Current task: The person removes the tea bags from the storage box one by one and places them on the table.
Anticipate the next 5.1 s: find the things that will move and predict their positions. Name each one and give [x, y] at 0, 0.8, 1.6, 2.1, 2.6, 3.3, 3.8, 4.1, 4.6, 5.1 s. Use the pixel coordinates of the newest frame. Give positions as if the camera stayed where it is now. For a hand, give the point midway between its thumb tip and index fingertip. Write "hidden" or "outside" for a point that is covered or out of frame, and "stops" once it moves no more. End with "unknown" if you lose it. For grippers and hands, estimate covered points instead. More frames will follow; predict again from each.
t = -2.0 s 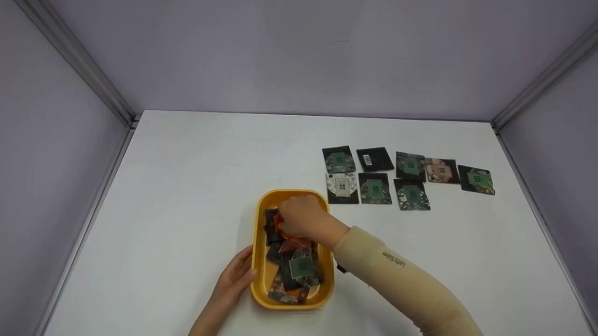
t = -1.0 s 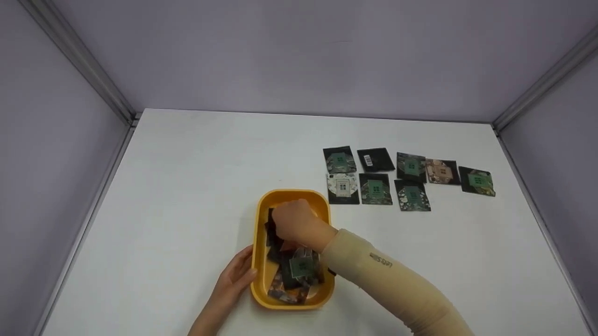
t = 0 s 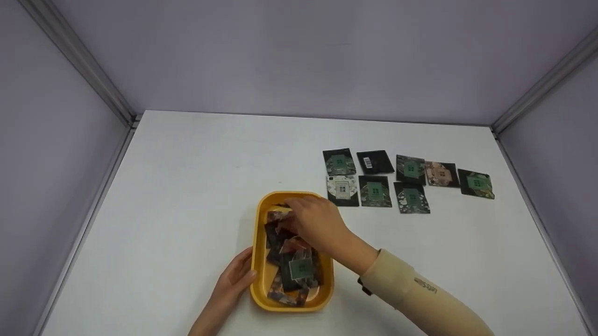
bright red and black tea bag: [287, 211] [355, 195] [422, 192] [439, 195] [443, 197] stops
right hand: [289, 208] [363, 196] [431, 197] [446, 196] [448, 198] [440, 206] [440, 207] [438, 207] [415, 215] [386, 223]

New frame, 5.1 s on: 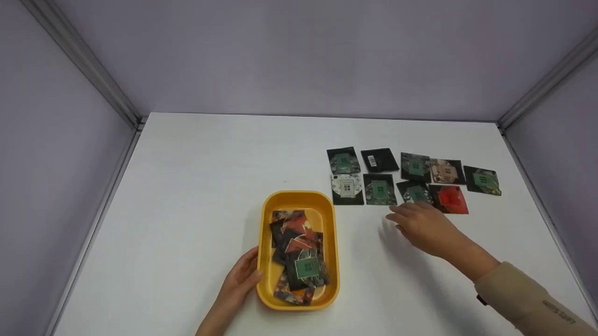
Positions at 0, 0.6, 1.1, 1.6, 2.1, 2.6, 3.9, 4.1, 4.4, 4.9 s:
green and black tea bag: [306, 267] [306, 267] [306, 267] [298, 270] [296, 272] [295, 271] [306, 263] [314, 257] [333, 253] [365, 238]
right hand: [391, 221] [348, 234] [314, 252] [303, 262] [303, 270] [301, 270] [298, 274] [310, 269] [330, 260] [363, 241]

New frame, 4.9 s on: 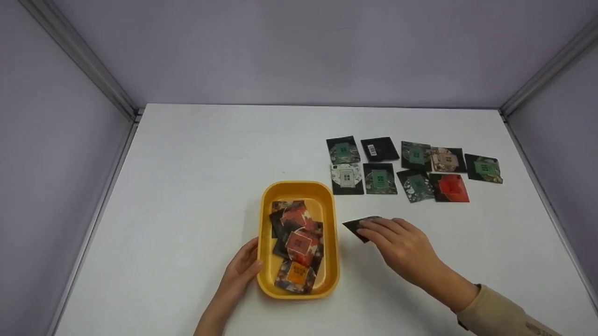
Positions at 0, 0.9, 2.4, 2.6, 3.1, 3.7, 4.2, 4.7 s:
green and black tea bag: [364, 228] [438, 204] [484, 196] stops
right hand: [363, 231] [437, 209] [480, 200] [477, 203] [475, 204] [444, 204] [411, 210] [375, 220]

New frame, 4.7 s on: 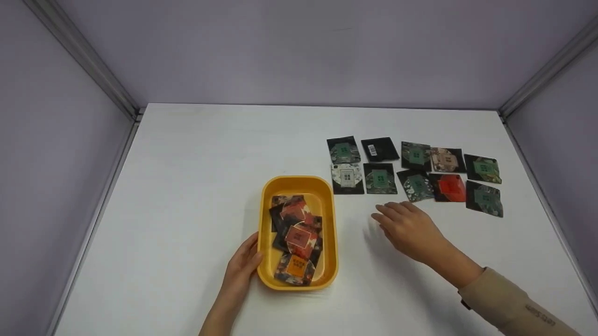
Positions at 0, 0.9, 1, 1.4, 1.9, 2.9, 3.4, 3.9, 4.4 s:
dark red and black tea bag: [298, 238] [298, 238] [298, 238] [289, 237] [287, 240] [286, 243] [285, 247] [287, 246] [319, 232]
right hand: [376, 219] [309, 234] [304, 237] [295, 249] [296, 243] [295, 256] [284, 249] [291, 246] [325, 234]

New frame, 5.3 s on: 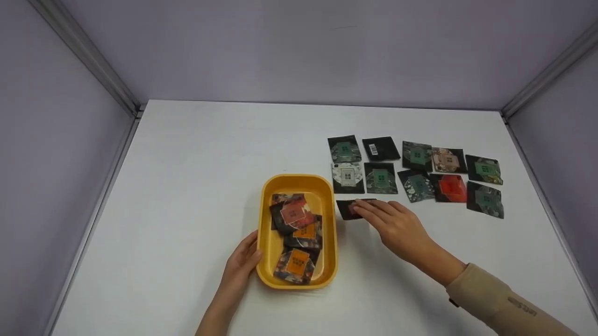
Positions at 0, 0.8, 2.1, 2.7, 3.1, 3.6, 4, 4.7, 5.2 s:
right hand: [361, 209] [355, 212] [355, 216] [336, 209] [308, 215] [293, 220] [291, 223] unknown

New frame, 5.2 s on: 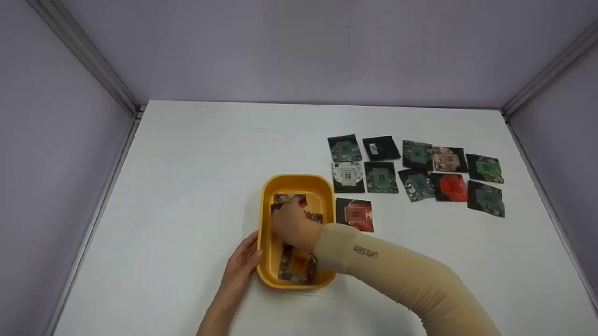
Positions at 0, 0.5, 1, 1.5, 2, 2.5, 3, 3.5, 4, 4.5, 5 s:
red and black tea bag: [285, 214] [283, 220] [281, 227] [305, 225] [350, 211] [386, 209] [388, 207] [388, 208] stops
right hand: [291, 222] [285, 219] [280, 226] [301, 227] [349, 214] [383, 207] [389, 203] [387, 206] [382, 213] [379, 216] [371, 213]

